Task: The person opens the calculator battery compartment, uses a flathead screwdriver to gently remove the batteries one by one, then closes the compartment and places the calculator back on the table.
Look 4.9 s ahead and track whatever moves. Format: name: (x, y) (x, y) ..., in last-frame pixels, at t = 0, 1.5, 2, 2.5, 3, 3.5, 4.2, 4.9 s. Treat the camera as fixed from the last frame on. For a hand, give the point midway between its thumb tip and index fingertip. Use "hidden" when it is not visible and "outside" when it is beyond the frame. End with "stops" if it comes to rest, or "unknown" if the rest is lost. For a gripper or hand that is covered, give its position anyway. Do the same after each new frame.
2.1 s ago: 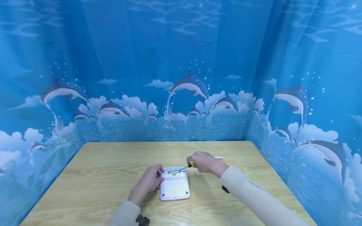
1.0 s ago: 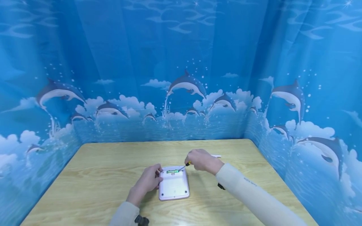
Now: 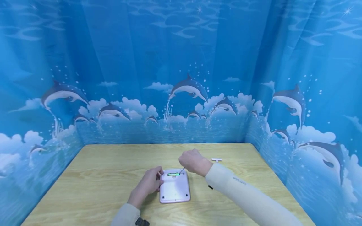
yellow-handled screwdriver: (186, 166) (194, 168) (194, 167) (190, 165) (186, 166) (188, 166) (193, 168) (194, 169)

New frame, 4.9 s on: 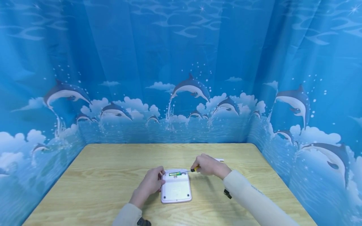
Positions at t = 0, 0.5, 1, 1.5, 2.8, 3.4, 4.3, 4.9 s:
yellow-handled screwdriver: (196, 169) (197, 171) (205, 166) (211, 166) (243, 172) (247, 175) stops
right hand: (193, 171) (195, 172) (203, 168) (210, 168) (242, 171) (247, 173) (247, 174) (223, 167)

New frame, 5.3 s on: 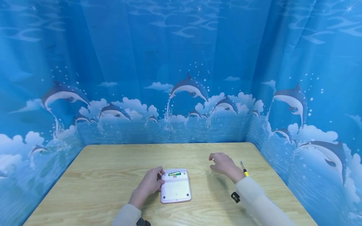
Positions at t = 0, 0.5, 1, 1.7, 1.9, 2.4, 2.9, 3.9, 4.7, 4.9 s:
right hand: (210, 165) (197, 169) (187, 170) (178, 172) (176, 173) (174, 174) (173, 175) (172, 176) (175, 172) (176, 172)

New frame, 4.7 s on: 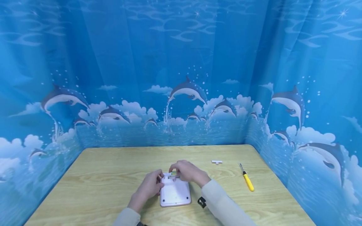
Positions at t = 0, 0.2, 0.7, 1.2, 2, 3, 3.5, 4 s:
green battery: (175, 174) (177, 174) (180, 175) (183, 176) (187, 175) (192, 173) (194, 173) (197, 170)
right hand: (174, 175) (175, 174) (178, 176) (182, 177) (185, 177) (190, 175) (192, 174) (195, 173)

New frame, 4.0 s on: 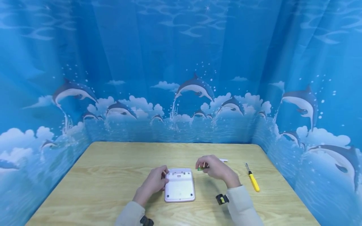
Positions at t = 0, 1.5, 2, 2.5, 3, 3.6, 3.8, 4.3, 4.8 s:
green battery: (202, 168) (216, 167) (222, 167) (226, 168) (229, 169) (230, 171) (230, 172) (230, 174) (231, 175)
right hand: (200, 171) (215, 169) (220, 170) (224, 171) (229, 172) (230, 173) (230, 174) (230, 176) (231, 177)

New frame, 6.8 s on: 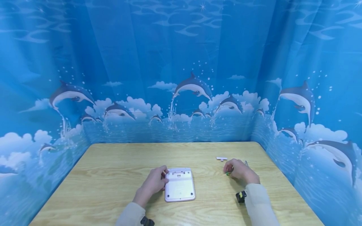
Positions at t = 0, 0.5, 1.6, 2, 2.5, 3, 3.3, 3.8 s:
right hand: (229, 176) (219, 168) (195, 175) (190, 176) stops

